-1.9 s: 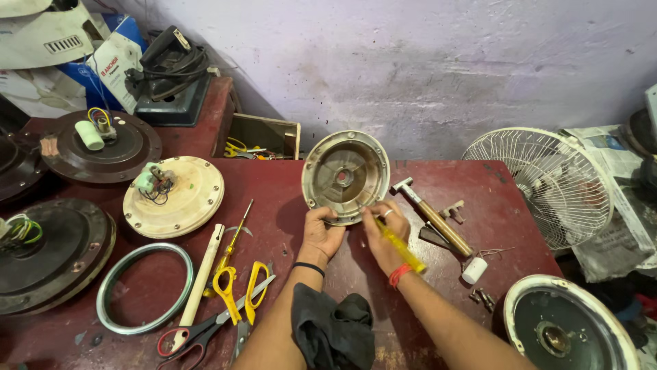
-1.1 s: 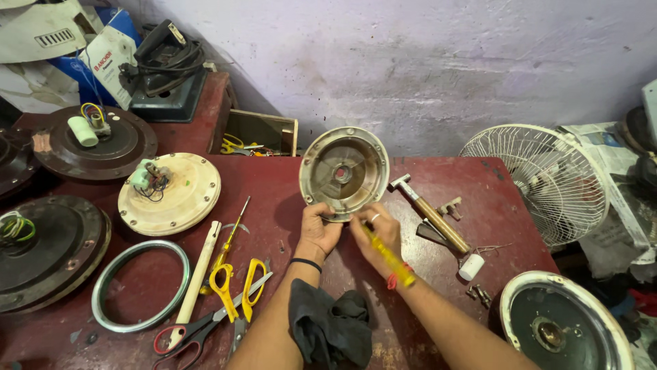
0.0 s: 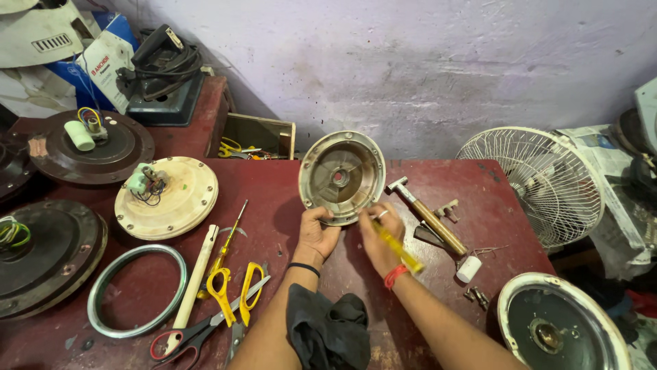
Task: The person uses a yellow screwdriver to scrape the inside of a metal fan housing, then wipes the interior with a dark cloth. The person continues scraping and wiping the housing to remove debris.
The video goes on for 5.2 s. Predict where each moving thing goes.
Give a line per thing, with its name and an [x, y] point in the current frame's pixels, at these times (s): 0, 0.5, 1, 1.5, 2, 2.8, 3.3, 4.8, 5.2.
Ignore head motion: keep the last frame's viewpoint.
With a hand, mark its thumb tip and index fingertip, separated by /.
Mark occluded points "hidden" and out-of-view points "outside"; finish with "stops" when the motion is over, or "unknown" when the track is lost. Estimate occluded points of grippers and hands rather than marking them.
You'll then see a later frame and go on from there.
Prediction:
large yellow screwdriver: [395, 245] [396, 243] [391, 248] [387, 253] [382, 256] [393, 245] [393, 241] [389, 254] [395, 246]

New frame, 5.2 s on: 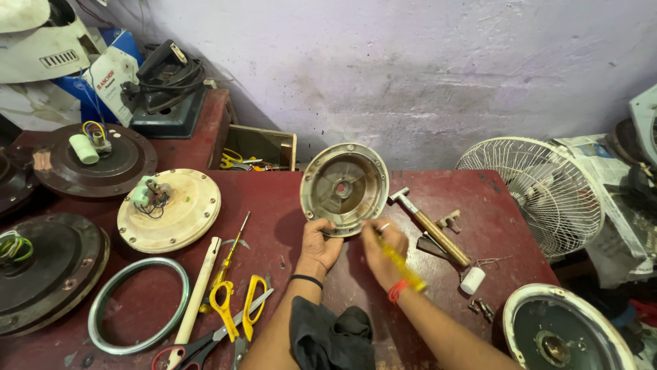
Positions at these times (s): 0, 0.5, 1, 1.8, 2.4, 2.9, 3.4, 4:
round metal fan housing: [344, 189] [343, 188] [345, 190] [340, 189] [344, 172] [356, 166] [352, 166] [350, 174]
large yellow screwdriver: [396, 259] [399, 256] [395, 259] [380, 278] [398, 259] [412, 255] [406, 255] [412, 252]
left hand: [331, 224]/[332, 213] [331, 224]/[333, 208] [330, 225]/[333, 209] [329, 223]/[332, 209] [331, 211]/[329, 205] [339, 206]/[339, 200] [337, 204]/[337, 196] [334, 210]/[333, 205]
right hand: [361, 225]/[362, 224] [360, 226]/[360, 226] [360, 229]/[360, 227] [355, 232]/[356, 231] [363, 212]/[363, 210] [370, 209]/[370, 206] [368, 210]/[368, 209] [365, 216]/[364, 215]

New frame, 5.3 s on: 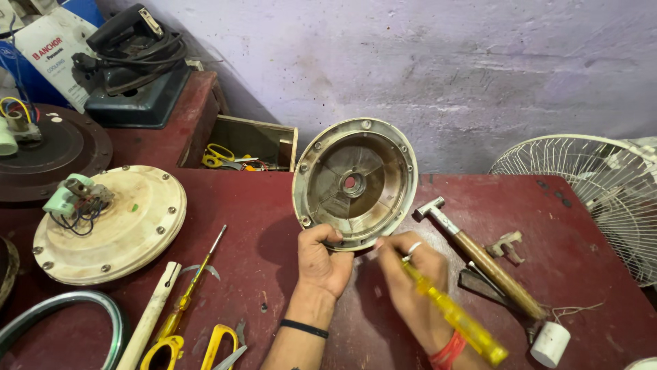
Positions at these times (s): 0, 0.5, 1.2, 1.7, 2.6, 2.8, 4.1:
large yellow screwdriver: [443, 304] [442, 307] [437, 305] [442, 290] [444, 285] [428, 304] [442, 293]
left hand: [335, 234]/[338, 221] [334, 236]/[335, 221] [336, 238]/[339, 225] [344, 229]/[345, 202] [343, 226]/[333, 209] [342, 229]/[335, 210] [345, 234]/[337, 220]
right hand: [378, 245]/[378, 242] [376, 248]/[374, 245] [381, 243]/[382, 242] [393, 242]/[390, 241] [385, 241]/[384, 239] stops

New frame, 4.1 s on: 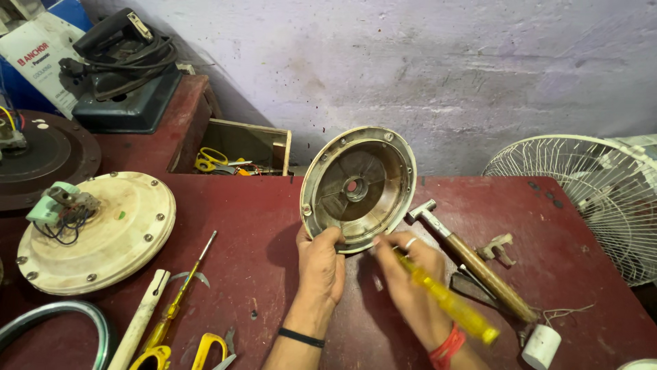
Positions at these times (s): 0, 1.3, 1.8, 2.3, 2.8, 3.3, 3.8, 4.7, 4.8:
large yellow screwdriver: [439, 292] [443, 285] [435, 288] [433, 291] [428, 288] [423, 290] [421, 294] [416, 299] [438, 284]

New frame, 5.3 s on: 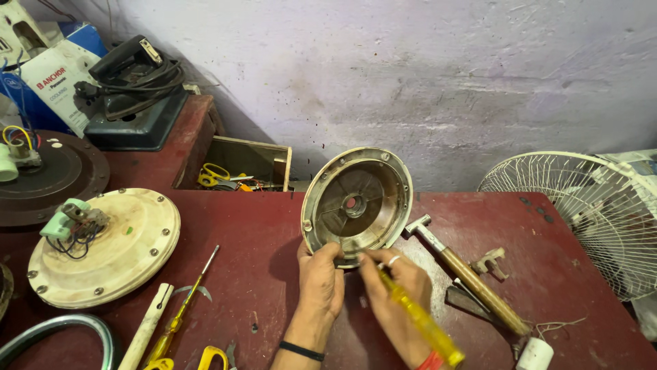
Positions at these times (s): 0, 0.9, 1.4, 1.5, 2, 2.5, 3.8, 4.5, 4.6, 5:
large yellow screwdriver: [412, 310] [433, 299] [434, 298] [427, 302] [427, 297] [419, 303] [403, 313] [400, 323] [408, 320] [404, 320]
left hand: [340, 248]/[334, 232] [341, 248]/[334, 230] [341, 248]/[335, 233] [341, 249]/[336, 232] [341, 249]/[336, 230] [341, 249]/[335, 229] [335, 252]/[337, 235] [339, 251]/[343, 241] stops
right hand: [371, 253]/[372, 250] [375, 249]/[380, 243] [376, 249]/[379, 245] [372, 252]/[372, 249] [375, 251]/[373, 250] [372, 252]/[371, 248] [361, 257]/[363, 251] [359, 264]/[359, 264] stops

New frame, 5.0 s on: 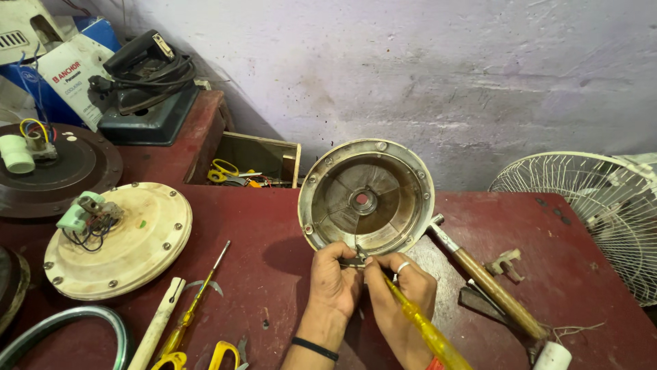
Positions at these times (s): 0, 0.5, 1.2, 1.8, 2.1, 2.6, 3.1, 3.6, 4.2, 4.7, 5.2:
round metal fan housing: [365, 200] [369, 203] [371, 201] [363, 200] [360, 198] [361, 199] [355, 198] [352, 197] [352, 197] [358, 197] [363, 198]
large yellow screwdriver: [418, 319] [415, 319] [416, 315] [408, 316] [401, 316] [429, 309] [422, 311] [408, 318] [417, 313] stops
left hand: [351, 249]/[354, 240] [352, 251]/[353, 238] [355, 250]/[352, 241] [348, 247]/[346, 237] [347, 242]/[348, 231] [347, 250]/[341, 229] [346, 241]/[346, 221] [344, 241]/[343, 221] [345, 241]/[342, 218] [347, 244]/[344, 230] [348, 241]/[345, 229]
right hand: [372, 261]/[374, 263] [372, 261]/[373, 262] [371, 258]/[374, 257] [371, 256]/[374, 251] [367, 257]/[371, 251] [383, 253]/[385, 250] [380, 252]/[384, 247] [374, 260]/[377, 255] [380, 253]/[382, 249] [375, 251]/[377, 248] [374, 252]/[375, 249]

